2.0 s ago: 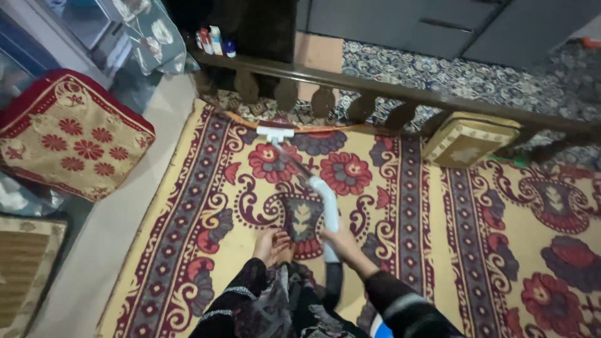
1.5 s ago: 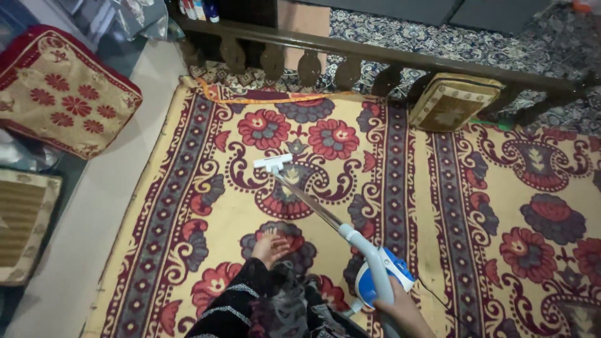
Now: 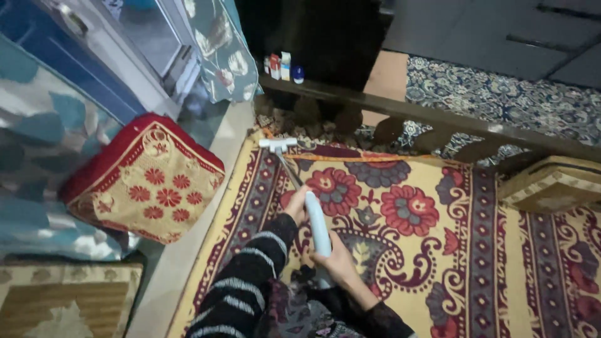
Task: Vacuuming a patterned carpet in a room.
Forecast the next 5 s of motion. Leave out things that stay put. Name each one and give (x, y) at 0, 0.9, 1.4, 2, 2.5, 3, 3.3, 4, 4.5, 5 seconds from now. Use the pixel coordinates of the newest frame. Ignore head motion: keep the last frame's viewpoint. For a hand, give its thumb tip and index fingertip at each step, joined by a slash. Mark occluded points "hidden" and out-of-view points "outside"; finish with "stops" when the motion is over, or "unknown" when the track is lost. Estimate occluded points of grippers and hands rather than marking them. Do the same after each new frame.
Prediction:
vacuum wand with white floor head: (302, 188) (291, 242) (276, 198) (275, 189) (295, 247) (297, 333) (305, 260) outside outside (342, 254)
left hand: (312, 188)/(313, 194) (302, 246)/(304, 256) (287, 199)/(289, 207) (280, 199)/(285, 204) (303, 263)/(307, 270) outside (290, 273)/(295, 277) (232, 314)/(232, 313) (248, 308)/(248, 310) (209, 235)/(212, 239)
right hand: (313, 257)/(322, 239) outside/(313, 333) (267, 265)/(284, 240) (274, 271)/(287, 245) outside outside (264, 335)/(288, 322) outside outside (311, 292)/(324, 302)

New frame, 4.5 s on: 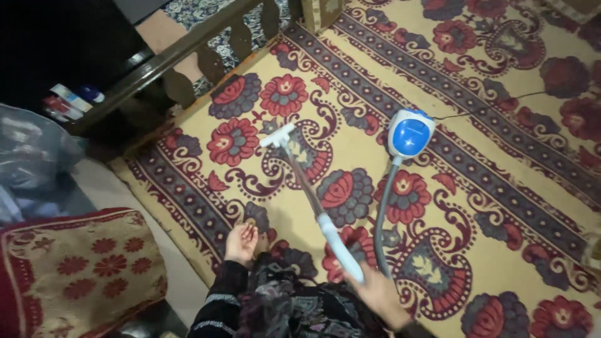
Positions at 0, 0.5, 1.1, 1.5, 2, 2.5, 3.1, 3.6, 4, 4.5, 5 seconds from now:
vacuum wand with white floor head: (317, 210) (238, 119) (302, 242) (334, 290) (311, 213) (264, 119) (289, 95) (316, 43) (337, 17) (325, 60) (354, 29)
blue and white vacuum canister: (410, 134) (410, 134) (410, 134) (393, 147) (373, 126) (373, 85) stops
left hand: (244, 225)/(246, 226) (166, 229)/(172, 229) (302, 240)/(313, 259) (347, 294)/(349, 306) (315, 227)/(318, 236) (273, 156)/(271, 159) (284, 119)/(282, 122) (313, 65)/(310, 69) (322, 46)/(321, 54) (307, 21)/(307, 27) (297, 14)/(297, 20)
right hand: (348, 276)/(359, 268) (249, 156)/(266, 157) (331, 323)/(349, 318) outside (297, 290)/(317, 288) (244, 164)/(264, 169) (261, 144)/(279, 151) (290, 66)/(300, 83) (312, 45)/(318, 62) (283, 73)/(296, 86) (325, 40)/(324, 56)

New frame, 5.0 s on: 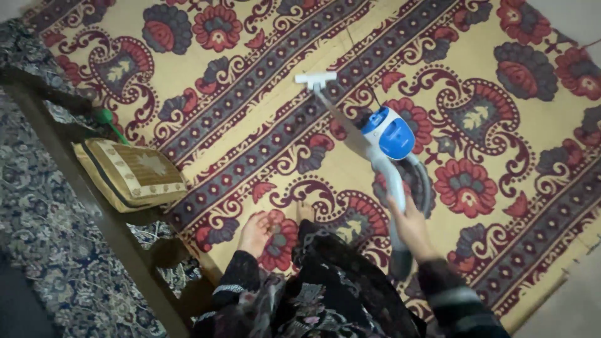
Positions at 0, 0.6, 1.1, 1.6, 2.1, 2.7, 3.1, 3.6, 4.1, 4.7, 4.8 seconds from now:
vacuum wand with white floor head: (368, 152) (305, 173) (302, 230) (305, 226) (336, 289) (271, 253) (339, 293) (211, 258) (330, 328) (273, 284) (244, 275)
left hand: (261, 214)/(267, 215) (209, 229)/(215, 229) (199, 251)/(205, 254) (210, 293)/(217, 290) (253, 291)/(259, 290) (232, 309)/(238, 305) (260, 282)/(265, 280) (216, 309)/(222, 305) (267, 285)/(273, 284) (256, 291)/(262, 289) (253, 290)/(262, 288)
right hand: (390, 200)/(398, 204) (310, 243)/(333, 224) (321, 312)/(336, 292) (323, 296)/(333, 278) outside (309, 311)/(314, 291) outside/(408, 335) (253, 302)/(260, 283) outside (341, 330)/(335, 312) (305, 322)/(301, 301)

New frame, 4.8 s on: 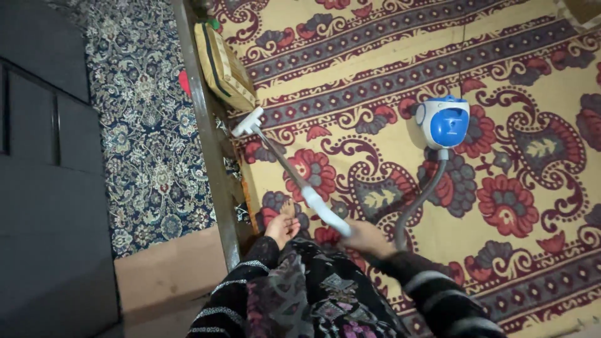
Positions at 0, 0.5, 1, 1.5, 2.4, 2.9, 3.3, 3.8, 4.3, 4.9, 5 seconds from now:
vacuum wand with white floor head: (302, 186) (333, 249) (348, 249) (372, 253) (307, 108) (318, 138) (349, 157) (346, 142) (406, 64) (347, 121) (340, 123)
left hand: (287, 214)/(294, 218) (353, 254)/(352, 258) (363, 266)/(363, 267) (388, 271)/(384, 275) (297, 144)/(302, 149) (322, 147)/(326, 151) (356, 172)/(353, 177) (346, 143)/(348, 146) (313, 102)/(314, 106) (303, 101)/(303, 105) (301, 98)/(300, 101)
right hand: (343, 247)/(344, 230) outside/(395, 319) outside/(396, 331) outside (319, 165)/(329, 160) (336, 192)/(346, 183) (315, 235)/(339, 224) (308, 193)/(329, 192) (377, 105)/(392, 111) (303, 168)/(328, 174) (295, 166)/(313, 175)

